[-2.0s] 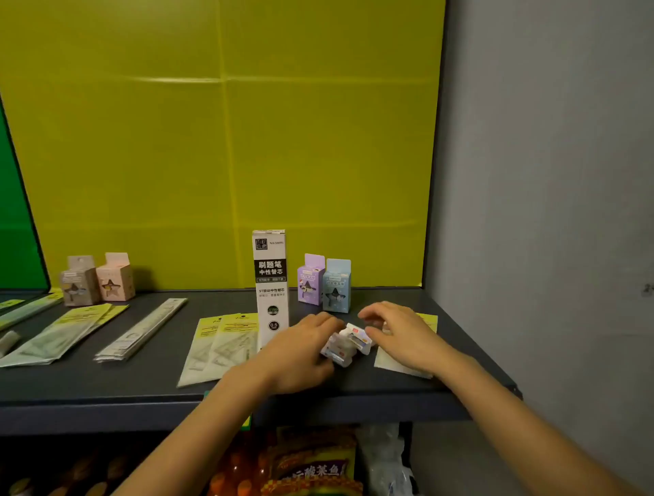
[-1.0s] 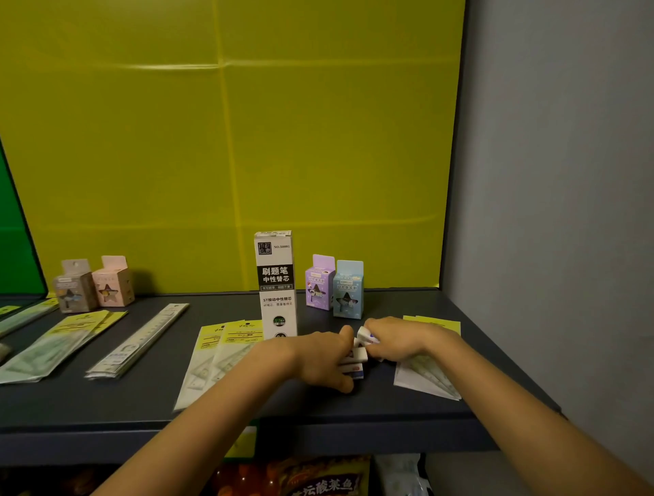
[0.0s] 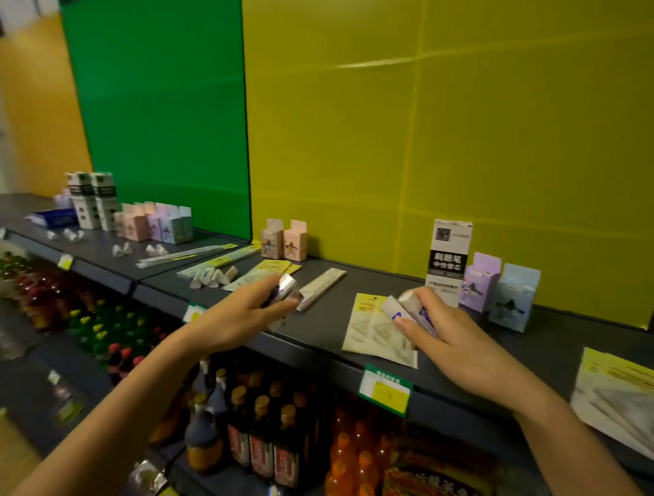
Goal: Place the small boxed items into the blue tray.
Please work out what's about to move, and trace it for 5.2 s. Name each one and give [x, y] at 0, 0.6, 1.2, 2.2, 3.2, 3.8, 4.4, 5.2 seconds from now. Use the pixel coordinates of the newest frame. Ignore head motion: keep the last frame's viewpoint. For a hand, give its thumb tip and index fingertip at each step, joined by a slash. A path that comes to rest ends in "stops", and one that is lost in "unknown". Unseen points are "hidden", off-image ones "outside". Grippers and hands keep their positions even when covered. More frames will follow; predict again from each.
bunch of white erasers: [284, 291] outside outside outside [51, 192] stops
bunch of white erasers: [409, 313] [73, 304] outside outside [75, 203] [77, 203] [70, 204] [54, 200]
left hand: [300, 296]/[291, 300] outside outside outside [48, 192]/[56, 193] stops
right hand: [391, 314]/[399, 319] [62, 305]/[83, 309] outside outside/[10, 207] [77, 206]/[86, 205] [80, 206]/[89, 205] [74, 204]/[82, 202] [59, 199]/[65, 194]

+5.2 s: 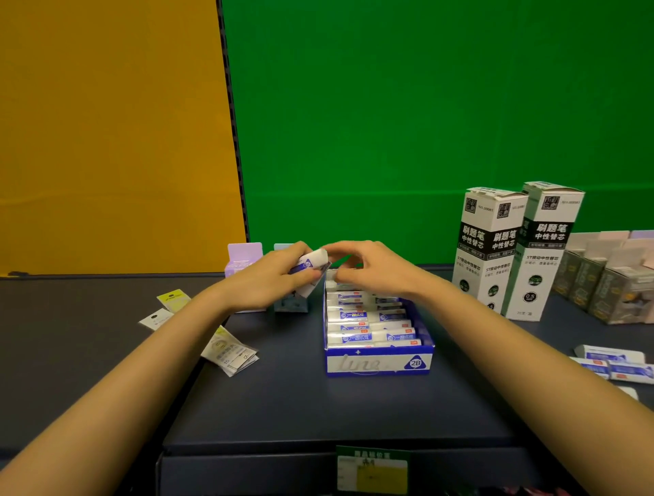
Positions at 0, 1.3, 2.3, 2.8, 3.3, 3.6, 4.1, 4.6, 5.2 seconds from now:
bunch of white erasers: [311, 265] [348, 284] [354, 289] hidden hidden hidden hidden hidden hidden
bunch of white erasers: [339, 278] [383, 287] [381, 285] hidden hidden hidden hidden hidden hidden
bunch of white erasers: [597, 372] [597, 372] [597, 372] [597, 372] [585, 374] [573, 373] [551, 377] [383, 301] [328, 274]
bunch of white erasers: [618, 363] [618, 363] [618, 363] [618, 363] [615, 359] [611, 357] [599, 343] [470, 302] [379, 281]
left hand: [323, 270]/[316, 266] [352, 283]/[347, 272] [353, 285]/[353, 284] [536, 356]/[522, 329] [620, 392]/[586, 358] [602, 391]/[563, 369] [576, 396]/[543, 377] [413, 310]/[384, 307] [345, 280]/[334, 275]
right hand: [334, 272]/[317, 255] [392, 286]/[383, 280] [393, 279]/[381, 276] [591, 329]/[557, 309] [625, 374]/[588, 345] [614, 376]/[605, 353] [604, 363]/[587, 345] [465, 310]/[465, 305] [376, 288]/[369, 273]

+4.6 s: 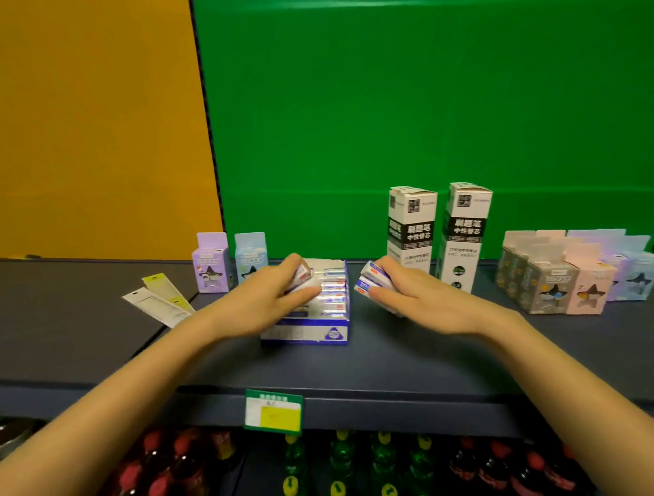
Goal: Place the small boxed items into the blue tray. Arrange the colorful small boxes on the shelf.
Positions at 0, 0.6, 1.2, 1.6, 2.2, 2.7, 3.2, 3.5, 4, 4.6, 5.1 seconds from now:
bunch of white erasers: [301, 278] [267, 257] [282, 264] [288, 272] [284, 265] [284, 274] [288, 283] [293, 286] [292, 286] [291, 288] hidden
bunch of white erasers: [374, 282] [317, 267] [320, 271] [325, 271] [319, 269] [320, 282] [316, 284] [316, 287] [316, 287] [314, 287] hidden
left hand: [322, 286]/[304, 284] [283, 263]/[279, 260] [296, 278]/[296, 268] [299, 283]/[301, 272] [297, 270]/[293, 266] [291, 275]/[295, 268] [295, 282]/[296, 272] [298, 283]/[298, 275] [298, 278]/[302, 275] [292, 282]/[297, 280] [206, 270]/[186, 229]
right hand: [363, 287]/[372, 285] [315, 273]/[315, 261] [318, 276]/[318, 266] [320, 276]/[320, 264] [316, 273]/[323, 272] [322, 285]/[316, 274] [325, 283]/[318, 283] [324, 287]/[319, 282] [323, 288]/[318, 282] [318, 281]/[316, 280] [244, 265]/[260, 220]

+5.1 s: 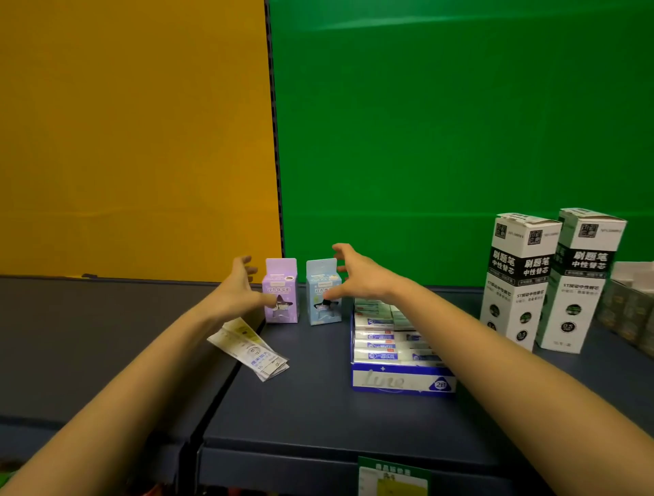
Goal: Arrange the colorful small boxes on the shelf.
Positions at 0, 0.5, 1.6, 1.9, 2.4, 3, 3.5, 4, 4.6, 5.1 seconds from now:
small purple star box: [280, 294] [279, 262] outside outside outside outside outside stops
small blue star box: [324, 294] [327, 265] outside outside outside outside outside stops
left hand: [280, 300]/[254, 255] [283, 255]/[278, 239] outside outside outside outside outside outside outside outside
right hand: [321, 296]/[331, 245] [325, 258]/[340, 229] outside outside outside outside outside outside outside outside

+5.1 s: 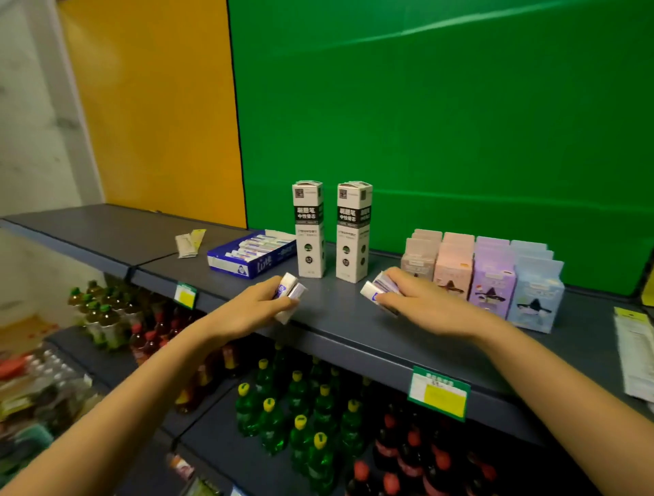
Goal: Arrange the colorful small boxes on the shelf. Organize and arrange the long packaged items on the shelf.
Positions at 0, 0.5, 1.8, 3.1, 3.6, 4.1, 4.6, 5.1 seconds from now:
bunch of white erasers: [289, 295] [164, 261] [243, 235] [230, 230] [233, 236] [235, 247] [236, 249] hidden
bunch of white erasers: [380, 289] [249, 257] [256, 245] [250, 238] [249, 249] [246, 250] [244, 250] hidden
left hand: [301, 298]/[300, 295] [171, 260]/[172, 267] [240, 241]/[239, 238] [227, 238]/[233, 242] [227, 234]/[235, 237] [231, 244]/[247, 239] [233, 245]/[242, 246] [202, 223]/[210, 227]
right hand: [373, 293]/[380, 294] [241, 261]/[252, 268] [248, 247]/[257, 242] [243, 235]/[253, 239] [244, 252]/[248, 245] [244, 251]/[248, 249] [243, 251]/[247, 250] [219, 222]/[224, 225]

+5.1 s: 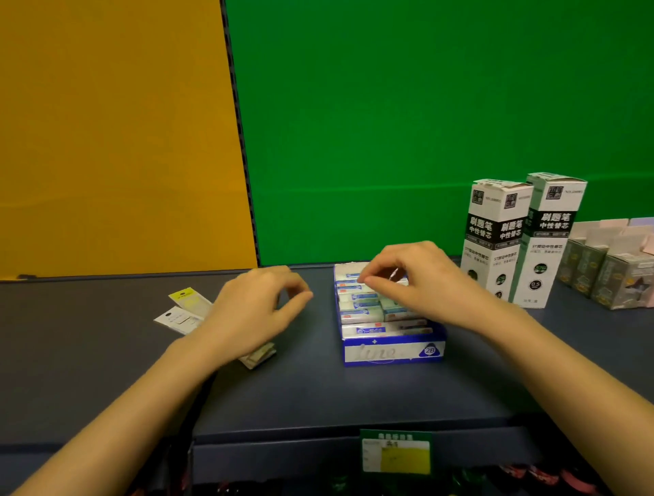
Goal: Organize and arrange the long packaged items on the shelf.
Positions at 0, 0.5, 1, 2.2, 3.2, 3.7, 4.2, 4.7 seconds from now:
white packaged rulers: [188, 324] [231, 342] [163, 344] [476, 312] outside outside outside outside
yellow-labeled packaged ruler: [196, 304] [196, 304] [208, 328] outside outside outside outside outside
left hand: [316, 287]/[313, 288] [228, 326]/[174, 314] [169, 348]/[159, 308] [500, 303]/[506, 302] outside outside outside outside
right hand: [362, 277]/[355, 279] [227, 313]/[245, 310] [204, 335]/[230, 325] outside outside outside outside outside

